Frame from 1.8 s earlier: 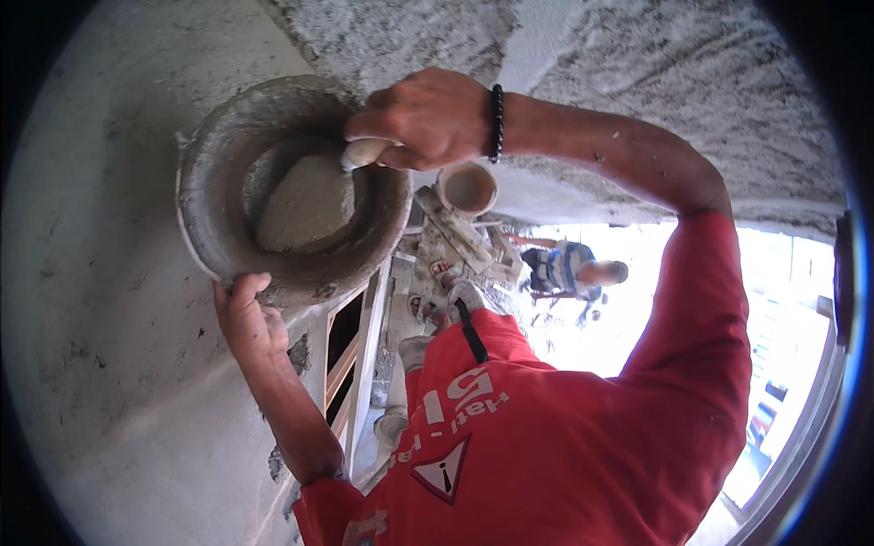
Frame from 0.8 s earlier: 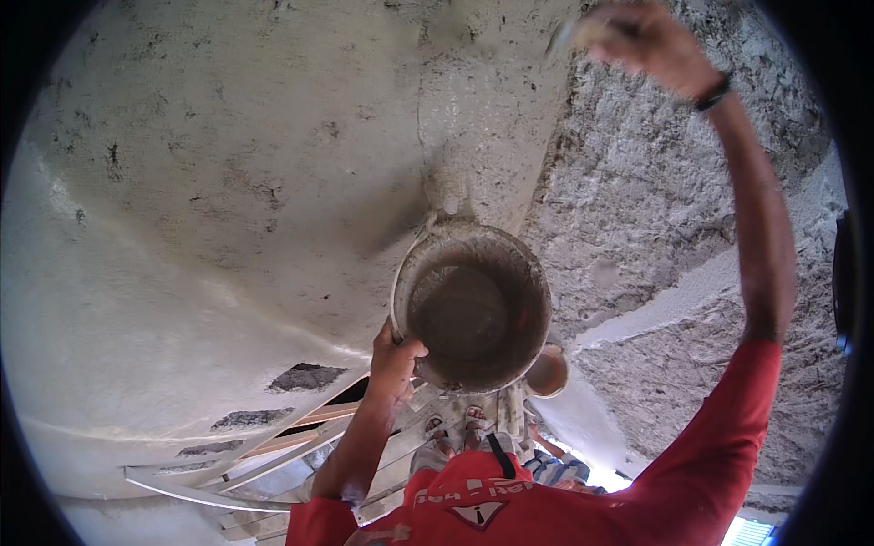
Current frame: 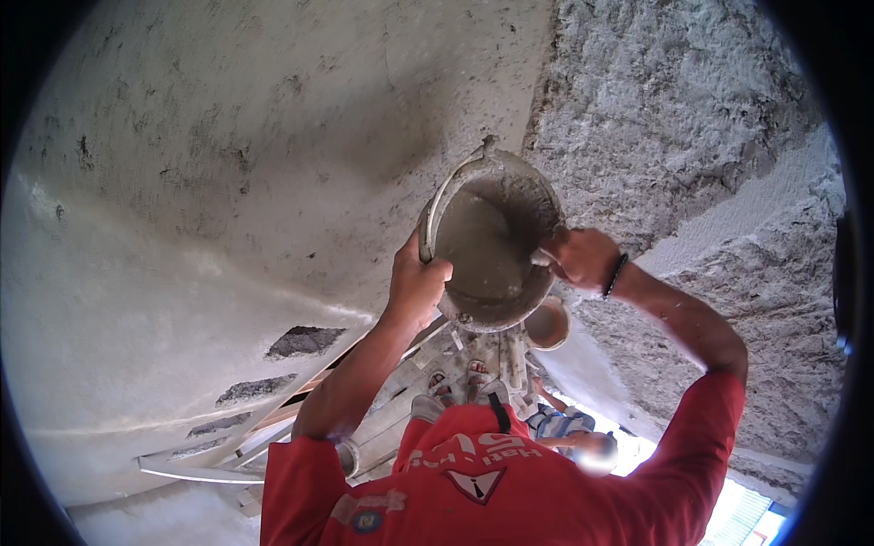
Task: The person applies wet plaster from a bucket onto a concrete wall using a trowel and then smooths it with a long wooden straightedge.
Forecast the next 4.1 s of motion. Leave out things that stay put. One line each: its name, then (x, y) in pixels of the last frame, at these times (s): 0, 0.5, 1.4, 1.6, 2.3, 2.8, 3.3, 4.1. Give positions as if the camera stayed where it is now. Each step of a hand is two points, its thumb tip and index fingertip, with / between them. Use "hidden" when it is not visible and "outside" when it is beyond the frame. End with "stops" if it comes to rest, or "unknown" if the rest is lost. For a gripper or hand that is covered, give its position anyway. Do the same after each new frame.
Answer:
plaster-coated bucket: (492, 240) (464, 224) (470, 249) (478, 279) (515, 313) (509, 293) (475, 232) (457, 256)
wooden-handled trowel: (522, 246) (500, 211) (551, 204) (538, 276) (557, 310) (506, 314) (541, 218) (539, 153)
left hand: (448, 270)/(445, 229) (406, 271)/(403, 233) (413, 285)/(402, 257) (428, 301)/(424, 276) (461, 325)/(472, 291) (460, 308)/(465, 270) (408, 278)/(405, 239) (412, 300)/(404, 260)
right hand: (553, 268)/(548, 254) (588, 211)/(574, 188) (583, 188)/(581, 165) (574, 271)/(576, 260) (570, 338)/(581, 331) (547, 338)/(549, 316) (641, 221)/(634, 189) (621, 138)/(612, 121)

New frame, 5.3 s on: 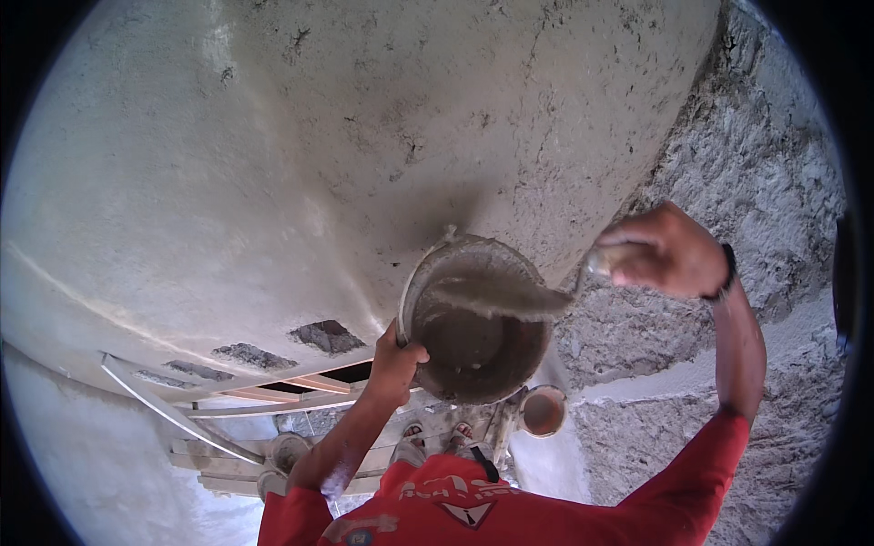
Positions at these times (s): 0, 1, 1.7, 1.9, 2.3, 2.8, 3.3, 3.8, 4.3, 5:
plaster-coated bucket: (475, 321) (507, 320) (439, 334) (441, 333) (489, 330) (522, 330) (437, 340) (416, 353) (457, 341) (415, 363)
wooden-handled trowel: (535, 299) (528, 344) (486, 235) (556, 68) (551, 312) (533, 354) (471, 315) (478, 176) (490, 321) (446, 358)
left hand: (425, 352)/(425, 319) (468, 339)/(465, 297) (393, 370)/(392, 333) (396, 370)/(395, 335) (446, 352)/(443, 313) (481, 349)/(473, 311) (396, 378)/(390, 345) (384, 396)/(377, 360) (433, 370)/(416, 325) (385, 403)/(377, 379)
right hand: (617, 258)/(606, 241) (552, 358)/(545, 340) (560, 198)/(546, 184) (622, 91)/(605, 66) (589, 310)/(589, 300) (557, 368)/(551, 348) (560, 295)/(544, 270) (562, 165)/(542, 142) (520, 333)/(515, 323) (509, 349)/(494, 328)

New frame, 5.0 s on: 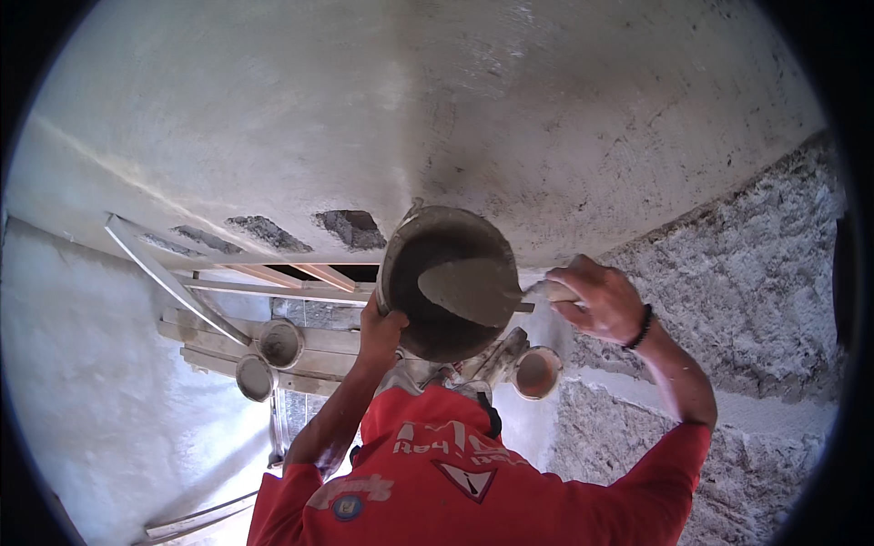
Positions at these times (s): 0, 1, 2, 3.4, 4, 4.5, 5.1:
plaster-coated bucket: (448, 284) (481, 300) (465, 295) (494, 299) (483, 308) (469, 307) (503, 314)
wooden-handled trowel: (492, 291) (518, 286) (487, 296) (521, 300) (481, 314) (525, 309) (535, 335)
left hand: (402, 319)/(401, 290) (452, 314)/(447, 268) (420, 316)/(422, 291) (461, 320)/(468, 281) (438, 320)/(445, 294) (432, 324)/(434, 305) (464, 321)/(462, 289)
right hand: (561, 305)/(554, 276) (552, 304)/(553, 298) (531, 328)/(532, 301) (526, 322)/(527, 312) (506, 350)/(511, 328) (575, 311)/(576, 295) (542, 369)/(546, 357)

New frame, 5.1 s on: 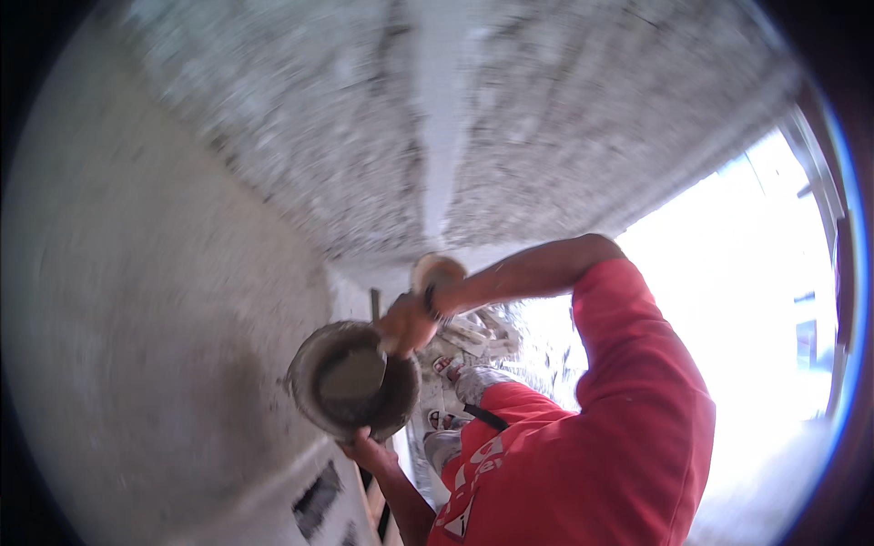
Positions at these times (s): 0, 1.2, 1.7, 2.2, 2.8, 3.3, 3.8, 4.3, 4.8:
plaster-coated bucket: (355, 381) (401, 330) (388, 346) (376, 356) (355, 352) (358, 347) (333, 364) (338, 415) (332, 409)
wooden-handled trowel: (362, 369) (419, 306) (398, 344) (396, 358) (386, 333) (377, 368) (351, 311) (297, 191) (285, 286)
left hand: (365, 429)/(337, 425) (380, 386)/(360, 357) (369, 400)/(349, 373) (360, 401)/(338, 378) (336, 402)/(312, 366) (337, 397)/(316, 369) (329, 410)/(304, 394) (345, 466)/(322, 458) (342, 455)/(316, 445)
right hand: (400, 355)/(389, 343) (458, 333)/(450, 322) (440, 356)/(419, 348) (440, 367)/(421, 358) (425, 334)/(401, 322) (414, 383)/(393, 369) (407, 339)/(384, 322) (270, 271)/(276, 236) (352, 326)/(324, 299)

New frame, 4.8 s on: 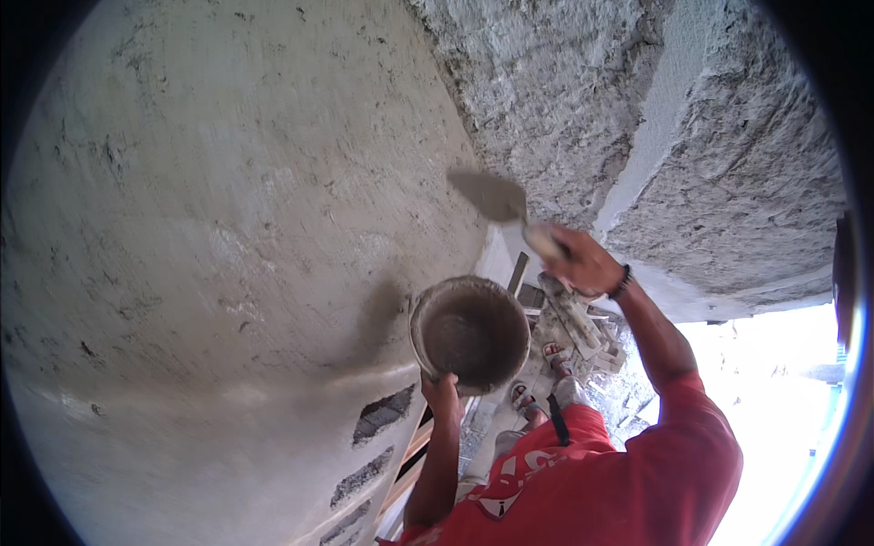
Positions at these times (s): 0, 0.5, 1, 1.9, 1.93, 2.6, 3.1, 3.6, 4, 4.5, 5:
plaster-coated bucket: (470, 334) (502, 288) (498, 289) (490, 269) (489, 270) (503, 275) (479, 281) (465, 326) (466, 327) (484, 296) (481, 304)
wooden-handled trowel: (505, 207) (514, 306) (519, 322) (519, 260) (519, 260) (506, 301) (512, 232) (563, 20) (379, 38) (507, 262) (513, 300)
left hand: (456, 378)/(435, 359) (471, 329)/(460, 301) (472, 333)/(454, 302) (482, 324)/(455, 294) (480, 324)/(453, 293) (469, 321)/(454, 287) (457, 326)/(442, 306) (448, 369)/(431, 352) (450, 374)/(427, 353) (463, 338)/(447, 313) (457, 345)/(437, 310)
right hand: (548, 264)/(533, 232) (559, 320)/(541, 308) (556, 326)/(546, 311) (547, 271)/(543, 260) (544, 270)/(542, 260) (552, 306)/(532, 304) (558, 267)/(538, 252) (490, 68)/(525, 43) (411, 148)/(413, 88) (550, 301)/(539, 284) (547, 304)/(536, 302)

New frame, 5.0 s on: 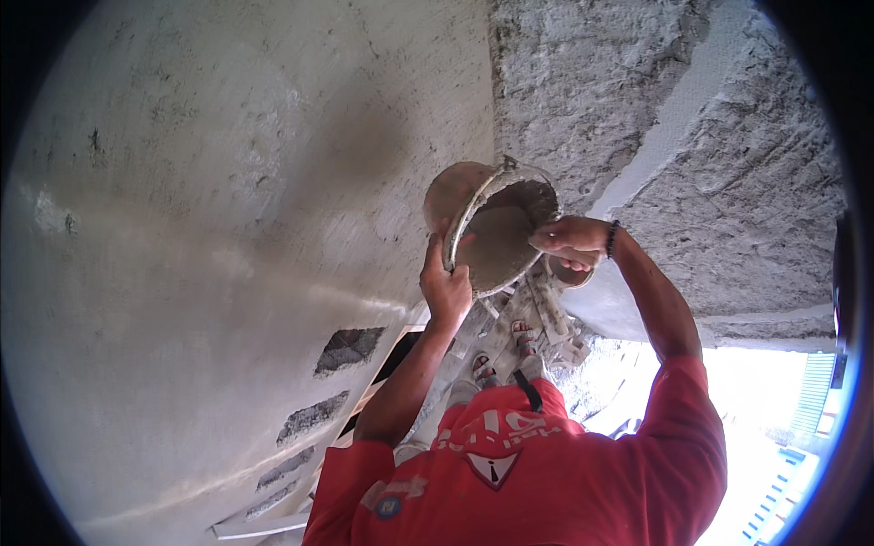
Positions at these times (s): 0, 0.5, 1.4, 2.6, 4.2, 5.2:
plaster-coated bucket: (492, 228) (472, 235) (452, 320) (525, 315) (518, 314) (513, 336)
wooden-handled trowel: (516, 239) (497, 260) (538, 40) (579, 279) hidden hidden
left hand: (460, 264)/(449, 225) (439, 279)/(423, 252) (406, 350)/(399, 334) (493, 346)/(487, 342) (513, 338)/(505, 334) (404, 452)/(396, 453)
right hand: (549, 247)/(537, 246) (554, 278)/(531, 277) (492, 120)/(528, 76) (580, 286)/(583, 286) (590, 417)/(590, 414) (581, 346)/(575, 341)

